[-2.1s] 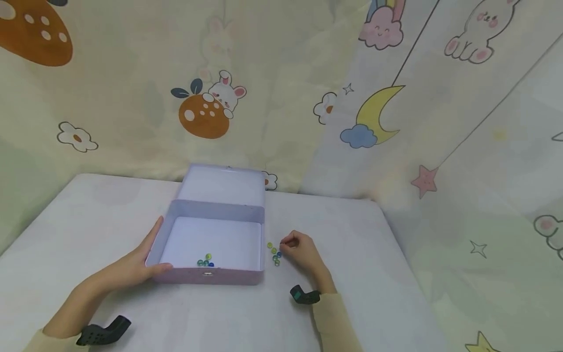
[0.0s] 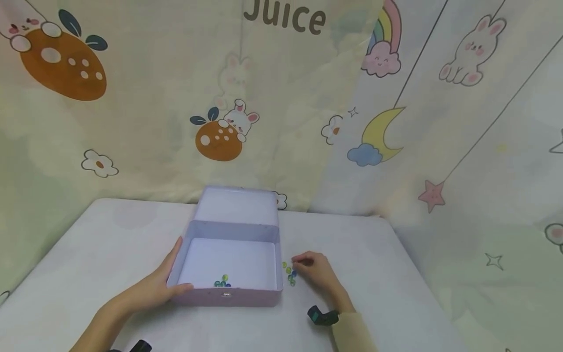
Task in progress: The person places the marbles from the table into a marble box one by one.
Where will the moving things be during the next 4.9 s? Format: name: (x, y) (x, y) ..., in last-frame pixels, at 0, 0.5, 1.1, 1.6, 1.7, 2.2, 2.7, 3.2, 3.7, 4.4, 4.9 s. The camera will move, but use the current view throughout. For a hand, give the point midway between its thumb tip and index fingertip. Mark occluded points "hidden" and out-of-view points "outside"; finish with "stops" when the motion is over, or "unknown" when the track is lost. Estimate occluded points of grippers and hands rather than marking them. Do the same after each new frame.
clear gray marble: (293, 260) (291, 254) (288, 246) (267, 237) (260, 239) (247, 243) (245, 250) (240, 254) (210, 275) stops
right hand: (295, 264) (295, 258) (293, 253) (278, 244) (273, 246) (259, 247) (255, 252) (251, 259) (253, 246) (294, 258) (293, 274)

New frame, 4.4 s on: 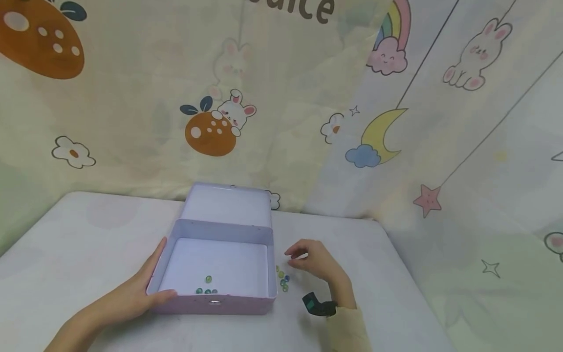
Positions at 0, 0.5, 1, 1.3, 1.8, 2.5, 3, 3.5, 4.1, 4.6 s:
blue marble: (287, 278) (286, 275) (286, 275) (286, 273) (286, 267) (288, 252) (282, 242) (259, 238) (245, 253) (241, 260)
right hand: (289, 262) (288, 278) (290, 278) (290, 275) (290, 271) (290, 256) (283, 246) (260, 244) (249, 255) (247, 264)

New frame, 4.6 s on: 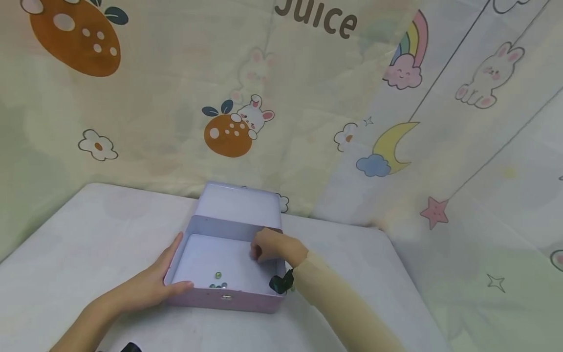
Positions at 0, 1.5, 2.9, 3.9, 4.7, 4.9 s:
blue marble: (253, 258) (190, 269) (190, 269) (190, 269) hidden hidden
yellow-green marble: hidden hidden (291, 264) (291, 248) (270, 253) (264, 256)
right hand: (258, 262) (287, 261) (289, 266) (288, 253) (268, 252) (264, 255)

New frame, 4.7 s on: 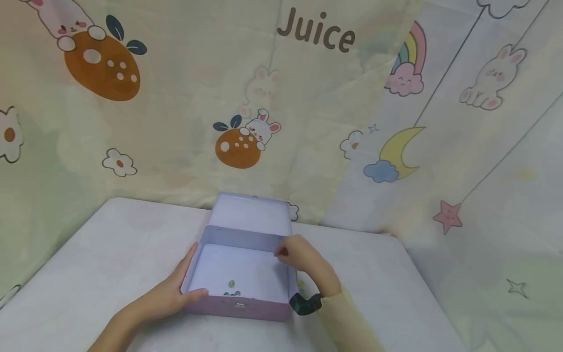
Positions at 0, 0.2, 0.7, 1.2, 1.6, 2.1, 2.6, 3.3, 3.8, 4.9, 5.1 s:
yellow-green marble: (276, 254) (271, 258) (268, 260) (262, 262) (259, 258) (242, 297) stops
yellow-green marble: (301, 285) (301, 285) (301, 285) (301, 285) (301, 285) (301, 285) (301, 285) (300, 284) (299, 283) (302, 272) (302, 268)
right hand: (279, 259) (275, 261) (270, 265) (263, 266) (262, 261) (295, 253) (304, 280) (301, 286) (299, 286) (304, 277) (304, 274)

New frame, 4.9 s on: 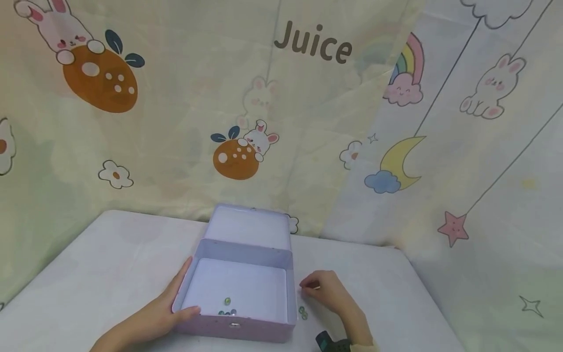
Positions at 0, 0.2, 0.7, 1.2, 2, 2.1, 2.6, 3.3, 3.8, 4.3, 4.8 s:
yellow-green marble: (302, 286) (302, 283) (302, 284) (304, 283) (310, 287) (310, 283) (291, 267) (267, 285) (261, 287) (250, 274) (250, 274)
right hand: (304, 292) (304, 289) (303, 287) (302, 287) (304, 283) (305, 281) (287, 265) (265, 278) (261, 284) (273, 263) (307, 298)

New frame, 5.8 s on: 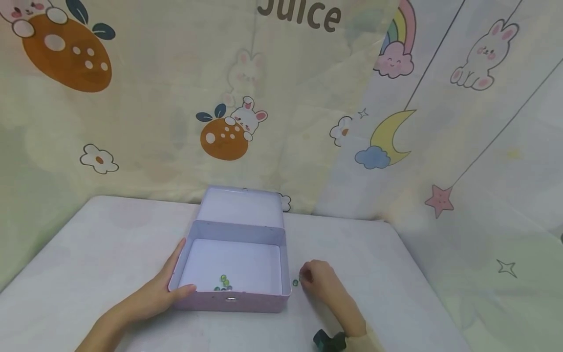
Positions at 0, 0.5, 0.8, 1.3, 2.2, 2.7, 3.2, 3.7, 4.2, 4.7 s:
green glass marble: (303, 278) (298, 269) (294, 266) (292, 265) (278, 246) (258, 245) (251, 254) (245, 259) (221, 262) (221, 262)
right hand: (303, 280) (300, 272) (295, 269) (295, 269) (277, 248) (258, 249) (253, 259) (248, 262) (262, 243) (297, 269)

